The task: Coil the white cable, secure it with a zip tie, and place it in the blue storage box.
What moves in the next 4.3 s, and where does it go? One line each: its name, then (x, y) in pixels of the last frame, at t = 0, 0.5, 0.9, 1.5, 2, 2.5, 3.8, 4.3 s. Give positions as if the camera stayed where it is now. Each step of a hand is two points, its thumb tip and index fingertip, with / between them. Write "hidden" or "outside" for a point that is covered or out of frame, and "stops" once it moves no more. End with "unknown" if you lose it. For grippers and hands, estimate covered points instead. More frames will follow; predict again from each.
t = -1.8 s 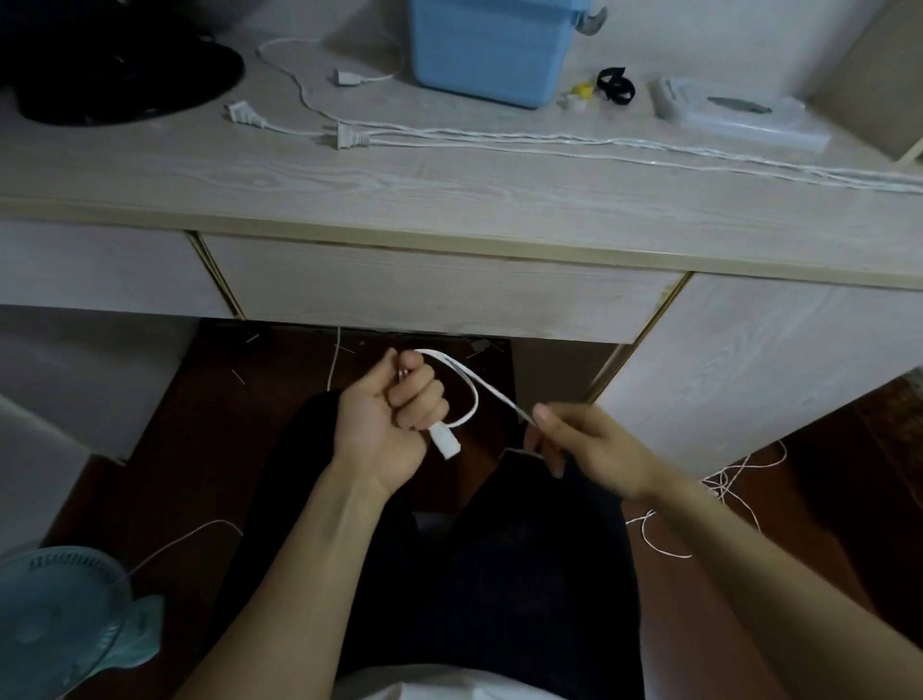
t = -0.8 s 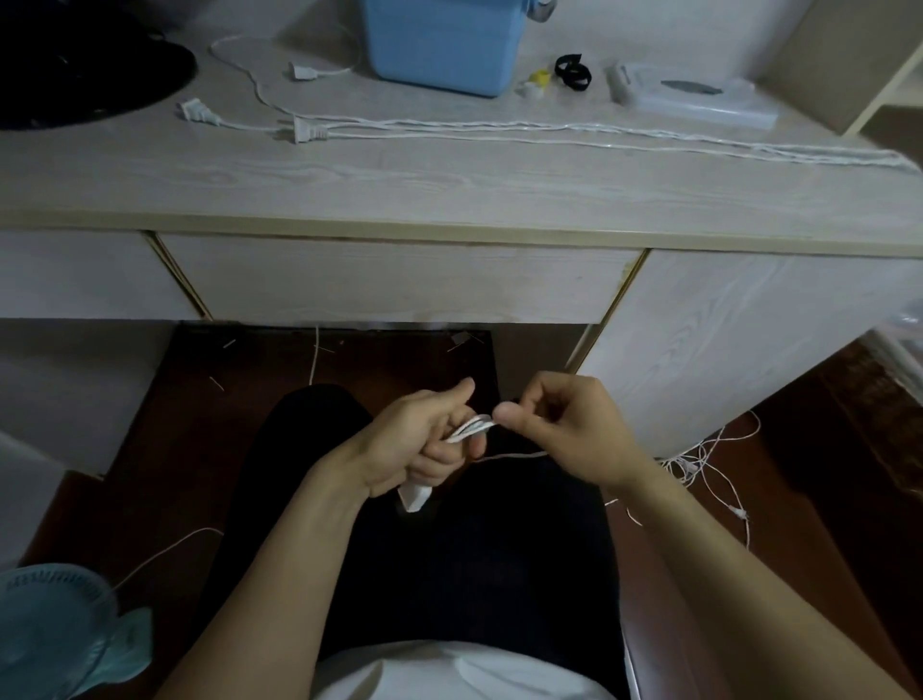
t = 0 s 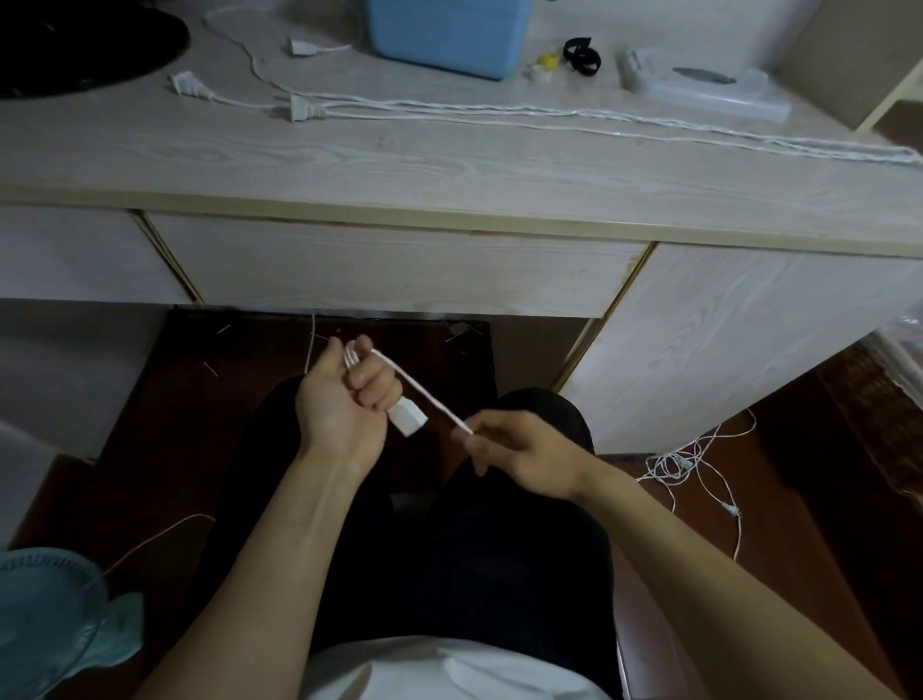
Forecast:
white extension cable: (384, 381) (426, 393) (442, 434) (473, 409) (445, 393) (445, 405) (440, 440) (449, 411)
left hand: (345, 338)/(374, 347) (434, 394)/(454, 412) (456, 388)/(417, 437) (456, 368)/(445, 413) (430, 349)/(414, 396) (425, 351)/(424, 397) (460, 412)/(463, 461) (410, 369)/(402, 406)
right hand: (466, 438)/(456, 442) (435, 446)/(428, 440) (445, 421)/(439, 423) (476, 400)/(499, 427) (578, 392)/(592, 337) (484, 428)/(487, 413) (451, 431)/(489, 418) (477, 388)/(467, 427)

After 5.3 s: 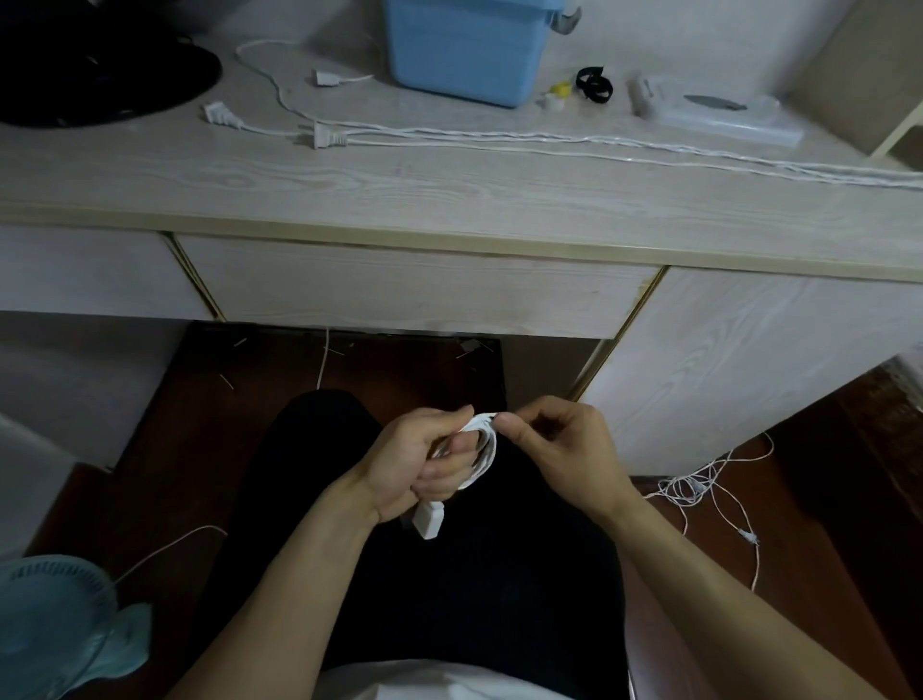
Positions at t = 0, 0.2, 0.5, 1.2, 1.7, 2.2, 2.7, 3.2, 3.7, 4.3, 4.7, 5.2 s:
white extension cable: (467, 450) (466, 453) (400, 393) (456, 416) (440, 489) (400, 414) (468, 424) (459, 475) (416, 401) (438, 449) (450, 454) (376, 390)
left hand: (474, 402)/(457, 451) (456, 404)/(427, 440) (345, 361)/(349, 389) (473, 414)/(484, 433) (478, 420)/(441, 487) (344, 375)/(375, 376) (481, 411)/(495, 442) (492, 438)/(460, 474) (413, 382)/(432, 397) (423, 366)/(393, 450) (443, 396)/(403, 442) (345, 348)/(351, 356)
right hand: (497, 418)/(502, 429) (493, 420)/(489, 461) (489, 441)/(471, 435) (464, 457)/(463, 472) (454, 446)/(488, 453) (486, 458)/(491, 464) (465, 465)/(471, 455) (501, 470)/(532, 463) (541, 389)/(560, 411) (489, 453)/(501, 454) (539, 396)/(546, 417) (495, 461)/(492, 469)

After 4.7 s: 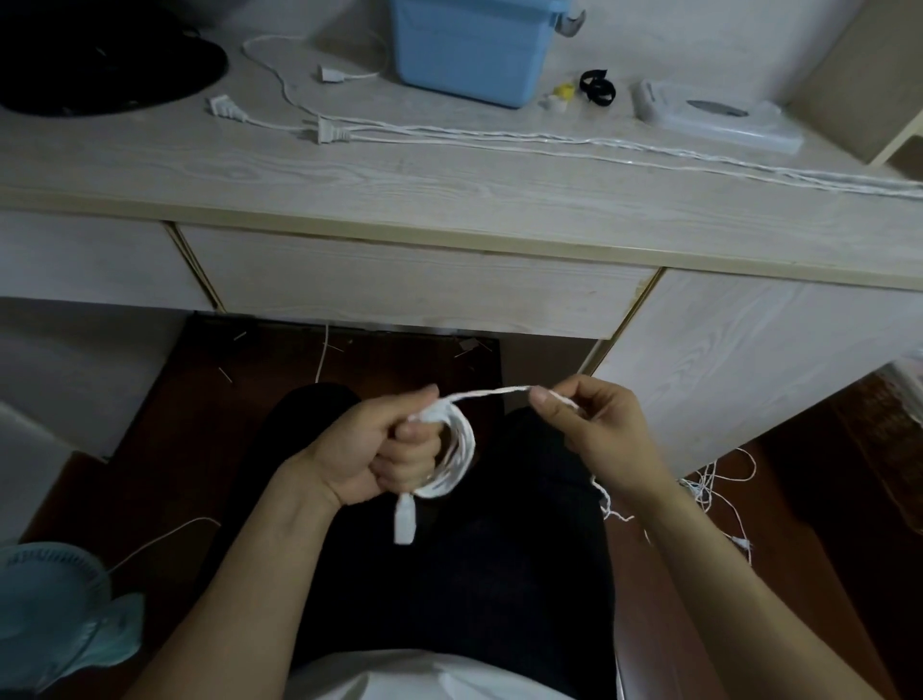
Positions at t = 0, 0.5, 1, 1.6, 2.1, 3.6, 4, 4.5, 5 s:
white extension cable: (444, 447) (373, 384) (458, 464) (372, 359) (425, 388) (431, 389) (419, 397) (431, 425) (352, 365)
left hand: (438, 390)/(398, 434) (343, 341)/(349, 349) (494, 413)/(473, 477) (322, 320)/(336, 348) (444, 388)/(449, 394) (412, 344)/(405, 377) (428, 377)/(410, 416) (416, 373)/(375, 423) (296, 328)/(312, 363)
right hand: (534, 392)/(540, 413) (489, 456)/(486, 465) (480, 439)/(487, 434) (520, 423)/(518, 440) (465, 475)/(461, 484) (501, 431)/(506, 452) (531, 387)/(548, 427) (551, 378)/(555, 436) (517, 428)/(532, 450)

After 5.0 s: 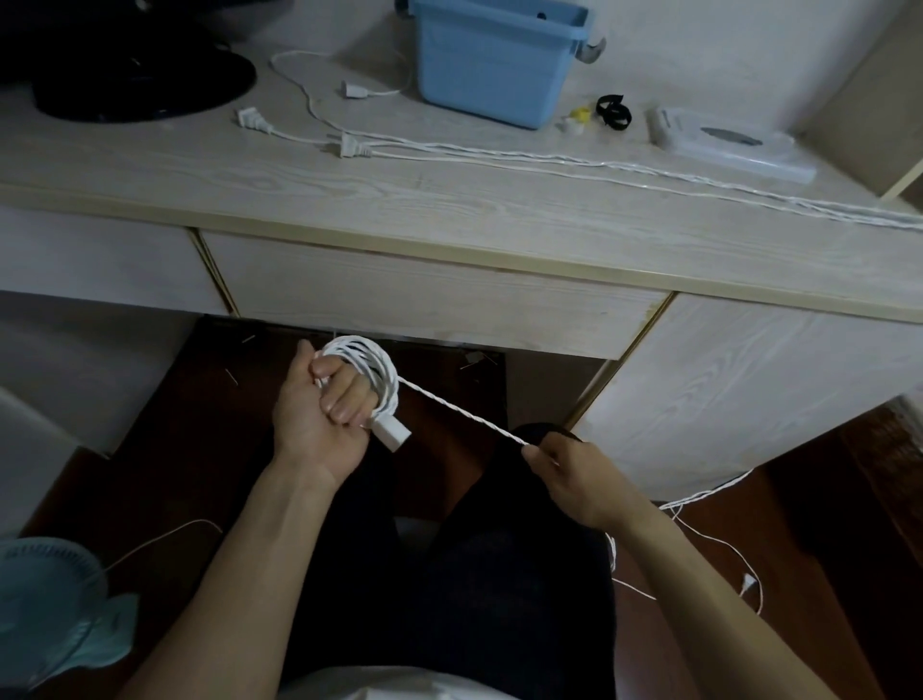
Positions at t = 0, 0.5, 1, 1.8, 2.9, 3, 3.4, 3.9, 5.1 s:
white extension cable: (363, 375) (420, 387) (485, 449) (332, 373) (424, 450) (433, 453) (452, 458) (443, 428) (394, 399)
left hand: (311, 337)/(325, 373) (439, 395)/(442, 411) (497, 417)/(463, 456) (292, 322)/(306, 356) (439, 427)/(423, 453) (458, 438)/(440, 467) (468, 437)/(446, 467) (457, 417)/(426, 443) (380, 357)/(383, 367)
right hand: (524, 445)/(538, 468) (495, 484)/(502, 504) (521, 442)/(535, 467) (636, 467)/(645, 492) (566, 437)/(581, 408) (521, 446)/(521, 425) (504, 434)/(505, 436) (536, 406)/(545, 416) (504, 459)/(495, 472)

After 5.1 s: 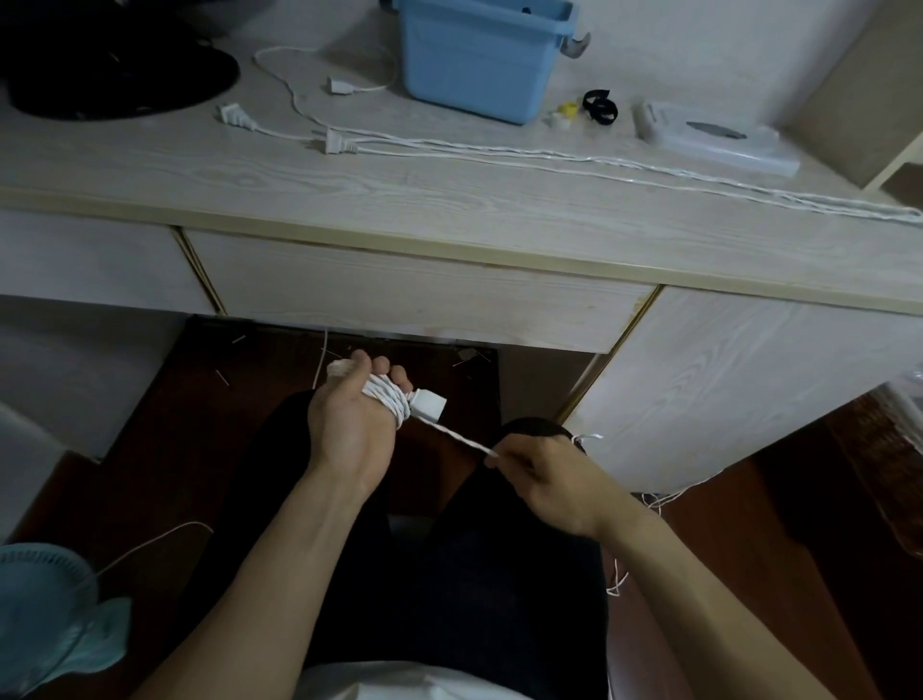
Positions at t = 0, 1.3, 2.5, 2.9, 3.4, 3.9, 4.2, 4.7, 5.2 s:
white extension cable: (384, 395) (428, 410) (449, 467) (390, 414) (352, 401) (346, 396) (370, 415) (440, 461) (395, 444)
left hand: (369, 354)/(371, 363) (391, 353)/(385, 401) (471, 425)/(430, 468) (381, 357)/(369, 408) (328, 346)/(330, 391) (326, 340)/(326, 388) (356, 356)/(340, 410) (440, 400)/(403, 459) (349, 386)/(325, 458)
right hand: (495, 453)/(486, 466) (510, 421)/(523, 454) (521, 420)/(521, 417) (565, 405)/(568, 418) (643, 376)/(634, 443) (595, 412)/(590, 415) (650, 384)/(617, 414) (475, 431)/(459, 426) (425, 407)/(433, 442)

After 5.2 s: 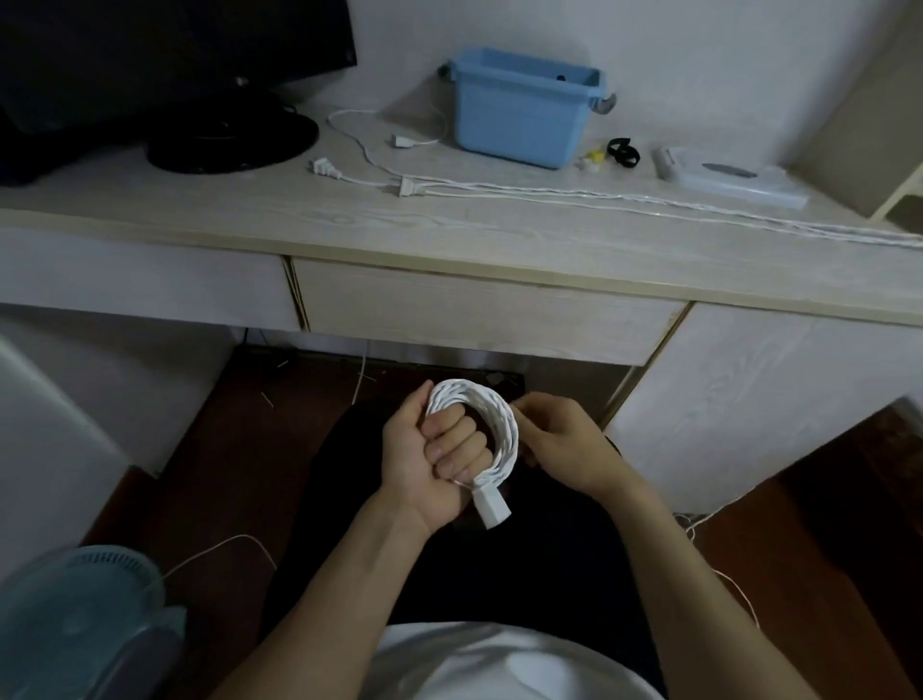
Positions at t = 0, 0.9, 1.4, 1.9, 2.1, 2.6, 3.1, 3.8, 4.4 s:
white extension cable: (476, 430) (439, 409) (508, 472) (485, 441) (408, 409) (478, 421) (477, 499) (403, 401) (468, 483)
left hand: (438, 382)/(428, 436) (424, 367)/(439, 376) (524, 415)/(534, 493) (456, 372)/(442, 432) (358, 375)/(377, 397) (502, 419)/(504, 441) (505, 431)/(461, 490) (429, 392)/(422, 395) (480, 412)/(444, 467)
right hand: (499, 401)/(503, 433) (502, 498)/(482, 479) (510, 483)/(531, 465) (551, 425)/(543, 442) (526, 468)/(528, 475) (504, 472)/(491, 467) (526, 452)/(529, 457) (487, 519)/(476, 524) (521, 439)/(521, 466)

